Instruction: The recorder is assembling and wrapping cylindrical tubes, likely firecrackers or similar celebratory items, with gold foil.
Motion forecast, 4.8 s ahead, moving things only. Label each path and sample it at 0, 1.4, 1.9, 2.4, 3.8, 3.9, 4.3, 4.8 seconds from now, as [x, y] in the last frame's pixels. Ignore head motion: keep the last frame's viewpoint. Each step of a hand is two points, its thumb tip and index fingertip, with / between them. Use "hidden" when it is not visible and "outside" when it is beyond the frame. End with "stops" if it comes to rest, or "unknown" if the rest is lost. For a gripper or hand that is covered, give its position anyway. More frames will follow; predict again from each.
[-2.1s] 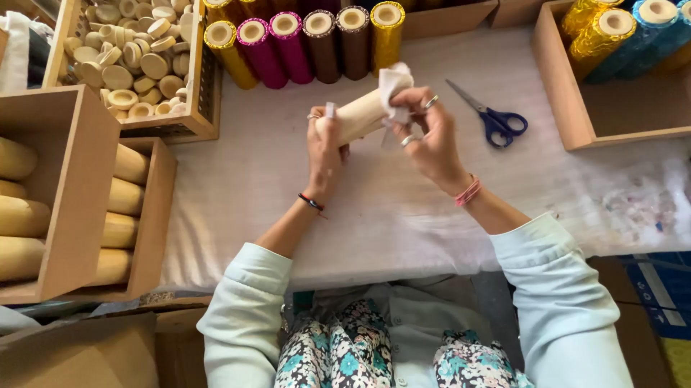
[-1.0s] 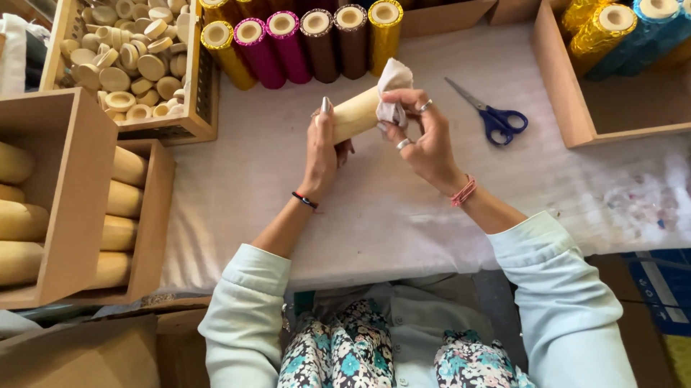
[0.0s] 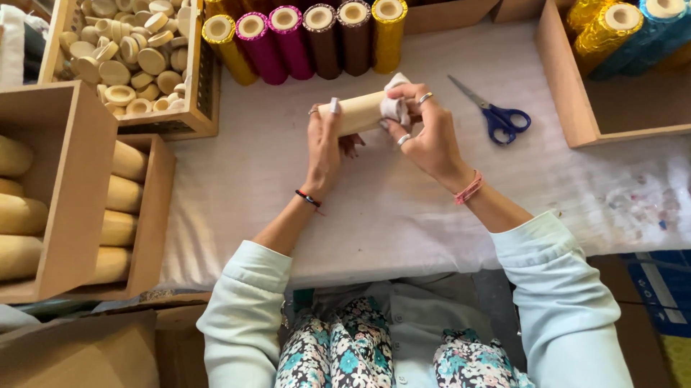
bare wooden tube: [357, 112] hidden hidden hidden [367, 122] [359, 112] [372, 124] [375, 123]
white wiping cloth: [395, 101] [363, 126] [373, 107] [366, 108] [390, 135] [367, 132] [400, 130] [398, 131]
left hand: [332, 103]/[339, 109] [344, 124]/[367, 120] [363, 127]/[369, 118] [345, 120]/[367, 110] [389, 157]/[347, 91] [377, 151]/[368, 116] [400, 160]/[345, 94] [408, 178]/[362, 96]
right hand: [385, 122]/[392, 95] [367, 137]/[362, 117] [366, 151]/[368, 106] [357, 158]/[346, 119] [398, 130]/[382, 115] [362, 141]/[381, 96] [394, 99]/[366, 120] [404, 115]/[380, 114]

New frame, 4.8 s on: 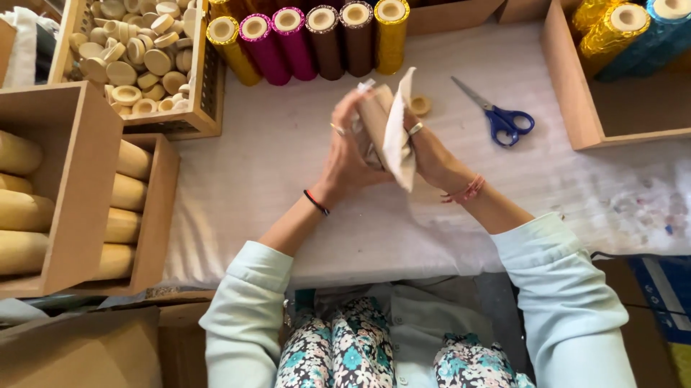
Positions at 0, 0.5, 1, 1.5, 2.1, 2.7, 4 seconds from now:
bare wooden tube: [376, 121] [383, 133] [382, 118] [370, 117] [376, 114] [369, 123] [375, 137]
white wiping cloth: [399, 129] [396, 132] [382, 148] [377, 150] [383, 151] [394, 148] [407, 128]
left hand: [407, 175]/[362, 93] [404, 183]/[382, 116] [397, 167]/[369, 112] [374, 147]/[344, 94] [392, 169]/[359, 99] [402, 160]/[350, 96] [399, 150]/[388, 120]
right hand: [405, 113]/[382, 112] [411, 106]/[386, 107] [376, 140]/[376, 111] [364, 150]/[383, 101] [378, 133]/[378, 112] [393, 114]/[368, 121] [396, 116]/[386, 117]

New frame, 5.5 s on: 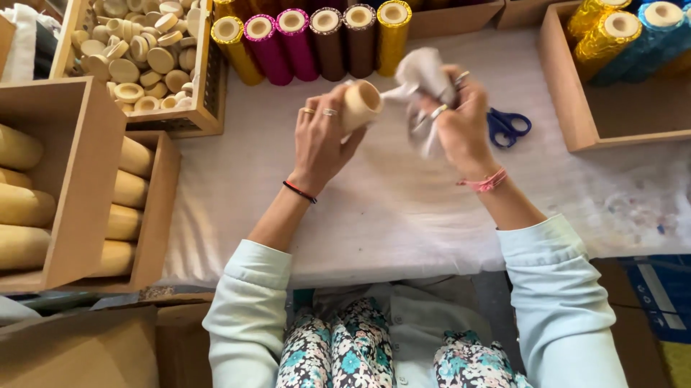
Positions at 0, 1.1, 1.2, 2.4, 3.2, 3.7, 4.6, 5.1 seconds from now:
bare wooden tube: [357, 108] [318, 101] [318, 101] [318, 101] [318, 101] [318, 101] [328, 96] [280, 114]
white wiping cloth: [422, 92] [395, 116] [397, 115] [380, 102] [373, 118] [405, 116] [389, 122] [358, 91]
small round wooden cap: hidden hidden [390, 129] hidden hidden [332, 143] stops
left hand: [365, 124]/[346, 84] [391, 149]/[391, 115] [391, 144]/[390, 110] [359, 123]/[361, 114] [353, 126]/[371, 122] [366, 124]/[362, 100] [346, 119]/[317, 87] [319, 136]/[251, 104]
right hand: [415, 95]/[421, 80] [398, 121]/[395, 107] [400, 117]/[396, 105] [388, 134]/[384, 115] [394, 145]/[371, 121] [410, 117]/[399, 98] [385, 128]/[388, 98] [388, 101]/[382, 98]

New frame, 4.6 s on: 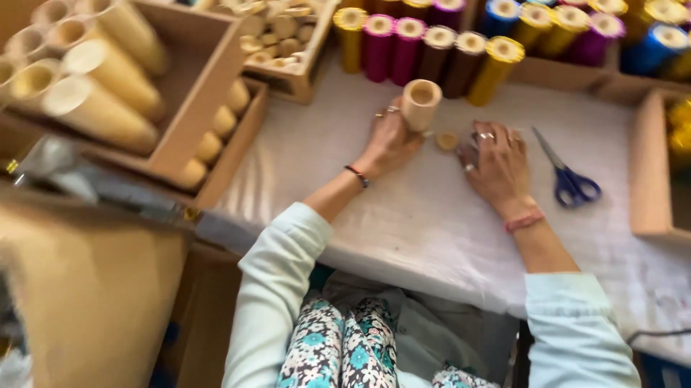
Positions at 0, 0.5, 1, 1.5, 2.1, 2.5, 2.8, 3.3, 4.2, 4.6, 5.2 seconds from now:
bare wooden tube: [419, 107] [383, 101] [396, 97] stops
white wiping cloth: [471, 145] [454, 105] [311, 94] [290, 90] [268, 85] stops
left hand: [426, 133]/[410, 96] [400, 138]/[356, 91] [314, 102]/[306, 91] [293, 93]/[286, 87] [75, 290]/[27, 287] [74, 366]/[79, 331] [74, 326]/[76, 310] outside outside unknown
right hand: [461, 152]/[474, 125] [470, 129]/[466, 124] [412, 143]/[421, 134] [400, 157]/[407, 145] [410, 161]/[412, 154] [401, 182]/[403, 167] [400, 181]/[400, 166] [402, 176]/[403, 165] [402, 175]/[403, 162] [411, 185]/[411, 172] [408, 185]/[407, 169]

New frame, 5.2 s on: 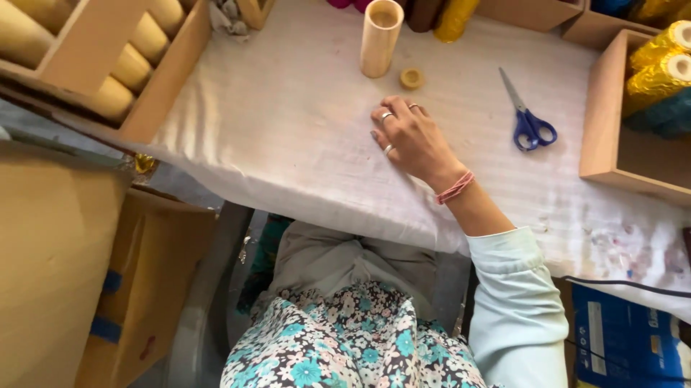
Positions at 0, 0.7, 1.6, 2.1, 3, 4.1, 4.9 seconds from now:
large gold foil sheet: hidden hidden hidden outside outside outside [346, 76]
left hand: [38, 223]/[45, 198] outside outside [29, 264]/[26, 253] outside outside [311, 79]/[301, 63]
right hand: [375, 135]/[376, 117] [367, 121]/[369, 108] [367, 116]/[370, 104] [366, 121]/[367, 106] [366, 118]/[372, 108] [364, 123]/[367, 104] [370, 129]/[356, 107]

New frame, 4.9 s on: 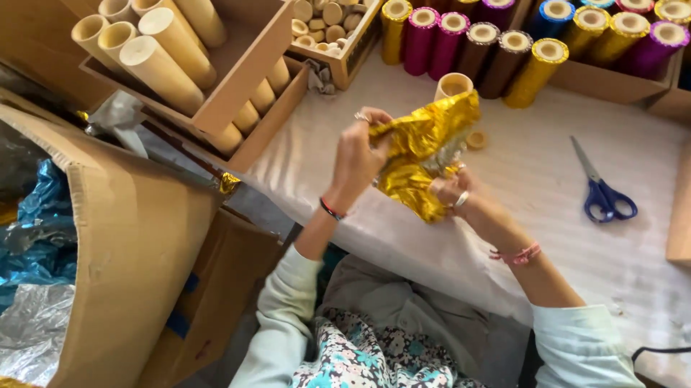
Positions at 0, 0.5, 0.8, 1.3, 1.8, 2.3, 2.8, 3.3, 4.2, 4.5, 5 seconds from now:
large gold foil sheet: [425, 135] [413, 135] [389, 138] [353, 121] [246, 102] [266, 126] stops
small gold foil piece: [416, 194] [422, 190] [410, 192] [435, 192] [445, 170] [439, 178] [502, 165] [526, 160] [515, 160] [514, 155] [514, 166]
left hand: [392, 134]/[386, 120] [372, 152]/[373, 139] [354, 155]/[353, 145] [328, 145]/[323, 142] [261, 139]/[249, 123] [291, 138]/[251, 130] outside [425, 363]/outside outside [570, 237]/[609, 246] [412, 369]/outside
right hand: [441, 182]/[429, 160] [422, 193]/[435, 165] [417, 194]/[430, 181] [446, 189]/[446, 178] [451, 166]/[458, 161] [446, 173]/[453, 167] [516, 165]/[521, 160] [542, 172]/[545, 156] [532, 167]/[534, 155] [527, 163]/[532, 155] [530, 171]/[532, 162]

